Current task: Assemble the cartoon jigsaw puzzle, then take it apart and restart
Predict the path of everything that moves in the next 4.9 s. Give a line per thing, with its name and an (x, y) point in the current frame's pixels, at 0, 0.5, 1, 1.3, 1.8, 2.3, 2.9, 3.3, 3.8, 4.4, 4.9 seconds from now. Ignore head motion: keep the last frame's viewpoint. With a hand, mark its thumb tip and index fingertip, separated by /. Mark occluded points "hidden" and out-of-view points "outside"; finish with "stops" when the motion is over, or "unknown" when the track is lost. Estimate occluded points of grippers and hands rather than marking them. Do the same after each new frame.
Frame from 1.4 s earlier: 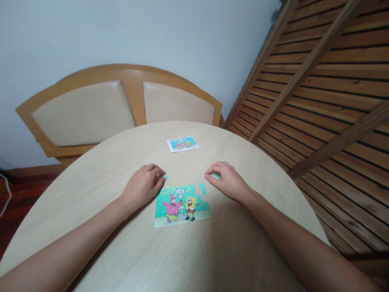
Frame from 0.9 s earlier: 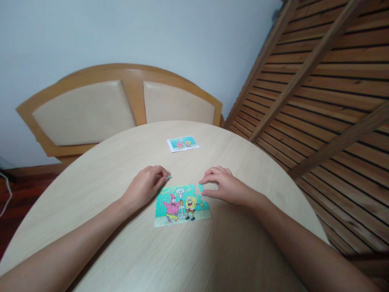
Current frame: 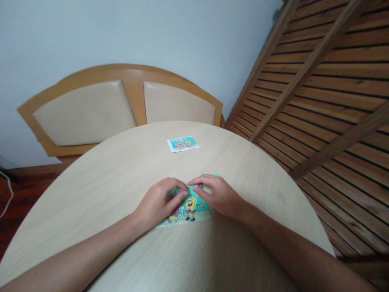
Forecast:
small turquoise puzzle piece: (188, 188) (196, 186) (196, 186) (196, 186) (196, 186) hidden hidden hidden hidden hidden hidden
small turquoise puzzle piece: hidden hidden hidden hidden hidden hidden (209, 176) (209, 175) (209, 181) (201, 189) (201, 193)
left hand: (187, 192)/(187, 194) (191, 221)/(198, 211) (192, 222)/(198, 212) (192, 222)/(198, 212) (191, 223)/(198, 211) (190, 222)/(198, 211) (188, 215)/(195, 204) stops
right hand: (194, 188)/(187, 187) (196, 182)/(195, 181) (196, 184)/(195, 184) (196, 185)/(196, 186) (196, 183)/(196, 184) (206, 179)/(204, 177) (219, 178)/(216, 175) (211, 177)/(209, 174) (210, 183)/(209, 179) (201, 189)/(200, 190) (200, 193)/(200, 192)

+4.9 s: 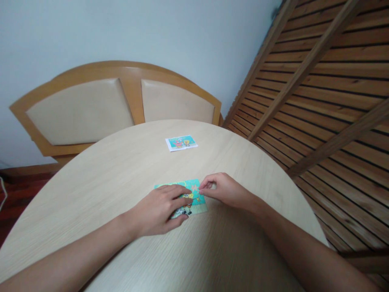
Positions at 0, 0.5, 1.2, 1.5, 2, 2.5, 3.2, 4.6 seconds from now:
small turquoise puzzle piece: hidden hidden hidden hidden hidden hidden (215, 177) (205, 181)
left hand: (186, 216)/(194, 204) (187, 216)/(194, 205) (187, 216)/(195, 205) (188, 220)/(198, 203) (190, 232)/(202, 205) (193, 234)/(203, 205) (195, 228)/(201, 206) (192, 244)/(204, 219)
right hand: (199, 192)/(199, 191) (200, 192)/(200, 194) (204, 199)/(201, 202) (205, 187)/(197, 187) (202, 188)/(197, 190) (201, 189)/(196, 191) (217, 181)/(214, 176) (206, 180)/(202, 178)

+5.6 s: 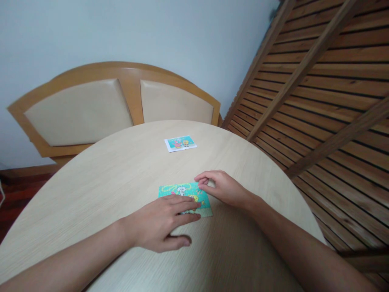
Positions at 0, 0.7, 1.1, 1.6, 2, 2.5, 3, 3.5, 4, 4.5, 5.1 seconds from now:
cartoon jigsaw puzzle: (185, 200) (185, 200) (185, 200) (185, 200) (185, 200) (185, 200) (186, 200) (186, 197) (187, 196) (189, 192) (189, 192)
left hand: (190, 244)/(202, 219) (191, 245)/(202, 219) (191, 245)/(202, 219) (191, 245)/(203, 220) (190, 246)/(203, 221) (191, 245)/(203, 221) (187, 224)/(200, 199) (177, 190)/(180, 177) (177, 190)/(180, 179) (181, 201)/(188, 187) (182, 201)/(188, 187)
right hand: (199, 185)/(194, 181) (200, 187)/(192, 181) (201, 186)/(193, 180) (197, 192)/(200, 191) (200, 193)/(200, 194) (202, 193)/(201, 196) (200, 200)/(195, 186) (201, 198)/(196, 180) (203, 193)/(198, 179) (204, 188)/(198, 176) (200, 199)/(195, 178)

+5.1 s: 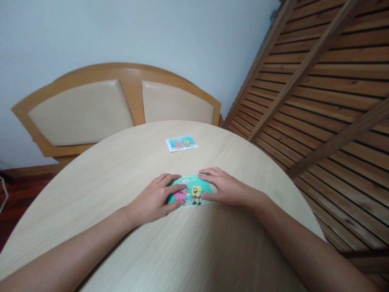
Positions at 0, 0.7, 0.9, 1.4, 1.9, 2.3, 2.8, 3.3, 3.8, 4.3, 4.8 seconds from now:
cartoon jigsaw puzzle: (190, 191) (189, 192) (190, 192) (198, 186) (206, 179) (222, 154) (215, 142) (215, 141) (215, 141) (212, 160) (187, 189)
left hand: (183, 200)/(189, 187) (183, 199)/(189, 186) (185, 205)/(189, 187) (183, 200)/(187, 182) (177, 190)/(182, 177) (177, 189)/(182, 178) (178, 188)/(180, 174) (177, 189)/(180, 173) (177, 188)/(180, 173) (180, 190)/(179, 168) (178, 206)/(182, 172)
right hand: (201, 199)/(196, 178) (199, 212)/(191, 180) (199, 209)/(192, 180) (208, 201)/(201, 178) (204, 210)/(197, 190) (207, 169)/(215, 156) (203, 157)/(210, 145) (190, 184)/(195, 167) (195, 168)/(205, 154) (204, 181)/(208, 171) (195, 204)/(193, 169)

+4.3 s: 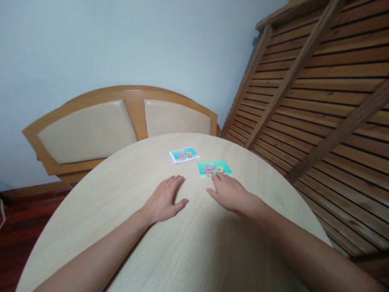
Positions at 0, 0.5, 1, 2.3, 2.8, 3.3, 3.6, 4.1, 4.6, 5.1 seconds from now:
cartoon jigsaw puzzle: (215, 169) (194, 197) (194, 198) (197, 204) (198, 205) (200, 205) (200, 203) (202, 201) (200, 201) (198, 202)
left hand: (186, 199)/(184, 178) (186, 215)/(187, 181) (185, 217)/(185, 182) (187, 217)/(188, 182) (191, 225)/(191, 190) (195, 230)/(197, 197) (195, 221)/(197, 206) (195, 218)/(196, 210) (188, 198)/(190, 199) (188, 217)/(191, 197)
right hand: (208, 189)/(211, 179) (202, 212)/(197, 178) (204, 217)/(198, 179) (204, 192)/(198, 182) (202, 191)/(199, 179) (201, 188)/(201, 178) (203, 185)/(204, 175) (205, 180)/(209, 173) (204, 184)/(203, 178) (206, 220)/(199, 188)

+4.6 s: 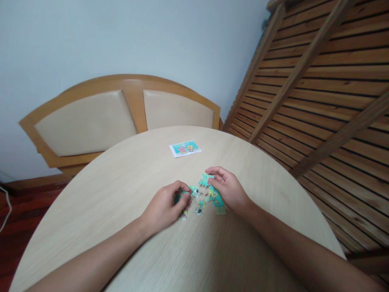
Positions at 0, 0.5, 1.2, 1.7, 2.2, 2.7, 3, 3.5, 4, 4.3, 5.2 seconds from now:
cartoon jigsaw puzzle: (202, 197) (199, 199) (199, 198) (199, 198) (200, 198) (199, 197) (199, 198) (198, 199) (193, 199) (193, 199) (200, 201)
left hand: (189, 194)/(191, 195) (188, 213)/(192, 192) (177, 217)/(184, 194) (177, 214)/(186, 193) (176, 211)/(184, 194) (177, 210)/(186, 193) (177, 208)/(186, 194) (179, 209)/(190, 197) (181, 195)/(184, 186) (176, 212)/(181, 195) (181, 190)/(185, 186)
right hand: (206, 180)/(205, 174) (207, 216)/(201, 184) (221, 222)/(206, 184) (219, 203)/(210, 184) (213, 183)/(212, 176) (219, 175)/(209, 172) (206, 191)/(205, 180) (202, 201)/(200, 185) (198, 198)/(196, 193) (195, 204)/(194, 188) (203, 185)/(205, 182)

